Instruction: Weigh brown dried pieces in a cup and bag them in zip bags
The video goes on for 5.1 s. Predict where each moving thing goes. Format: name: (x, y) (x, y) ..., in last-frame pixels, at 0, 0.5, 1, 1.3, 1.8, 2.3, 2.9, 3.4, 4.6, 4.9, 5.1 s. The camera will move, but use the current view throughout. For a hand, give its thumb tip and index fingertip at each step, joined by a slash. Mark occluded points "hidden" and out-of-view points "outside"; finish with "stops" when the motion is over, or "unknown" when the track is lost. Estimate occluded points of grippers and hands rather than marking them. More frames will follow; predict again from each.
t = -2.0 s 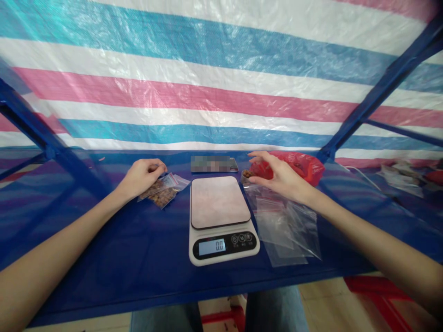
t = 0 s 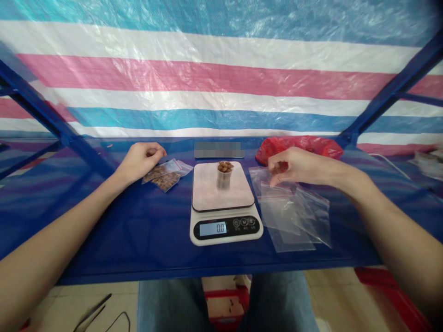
small clear plastic cup: (224, 172) (224, 172) (224, 172) (224, 172) (224, 172) (224, 172) (224, 172) (226, 172) (199, 148) (200, 147) (190, 143)
small clear zip bag: hidden (266, 183) (265, 168) (243, 129) (216, 111) (218, 128) (196, 133) (186, 157) stops
left hand: (164, 153)/(165, 159) (163, 153)/(166, 158) (160, 138)/(165, 145) (206, 124)/(213, 116) (214, 114)/(229, 112) (213, 124)/(223, 123) (199, 133)/(205, 133) (192, 150)/(195, 154) (193, 155)/(195, 151) (195, 157)/(193, 153) (193, 154)/(191, 151)
right hand: (266, 186)/(278, 181) (263, 194)/(276, 188) (268, 160)/(278, 164) (260, 117)/(260, 125) (220, 113)/(208, 104) (225, 129)/(210, 130) (239, 104)/(225, 106) (222, 191)/(221, 167) (199, 159)/(199, 146) (197, 155)/(194, 147) (195, 140)/(189, 142)

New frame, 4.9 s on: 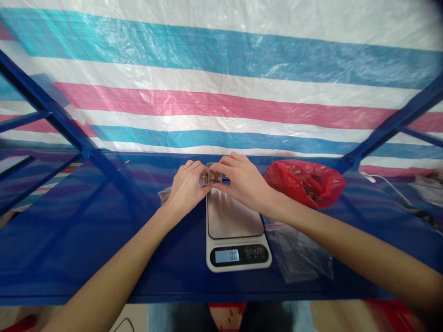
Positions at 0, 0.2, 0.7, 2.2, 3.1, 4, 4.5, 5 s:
small clear plastic cup: (216, 176) (208, 174) hidden (261, 183) stops
small clear zip bag: (204, 180) (202, 180) (191, 176) (242, 204) (241, 212) (249, 224) (214, 178) (184, 184)
left hand: (209, 181)/(207, 178) (208, 179)/(206, 177) (212, 175)/(205, 172) (241, 185)/(243, 202) (236, 189)/(236, 200) (251, 202)/(249, 211) (210, 159)/(209, 165) (193, 171)/(188, 167)
right hand: (212, 183)/(211, 175) (213, 171)/(207, 172) (198, 162)/(199, 167) (253, 188)/(252, 198) (258, 193)/(261, 203) (253, 200)/(254, 213) (278, 176)/(276, 188) (297, 173)/(290, 177)

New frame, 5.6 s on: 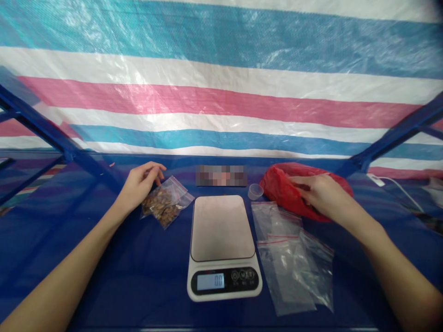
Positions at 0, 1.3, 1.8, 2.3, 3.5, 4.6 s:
left hand: (162, 167)/(166, 171) (154, 169)/(157, 173) stops
right hand: (298, 186)/(283, 188) (297, 186)/(278, 178) (304, 191)/(280, 179) (300, 190)/(277, 178) (292, 190)/(274, 180) (284, 185)/(269, 180)

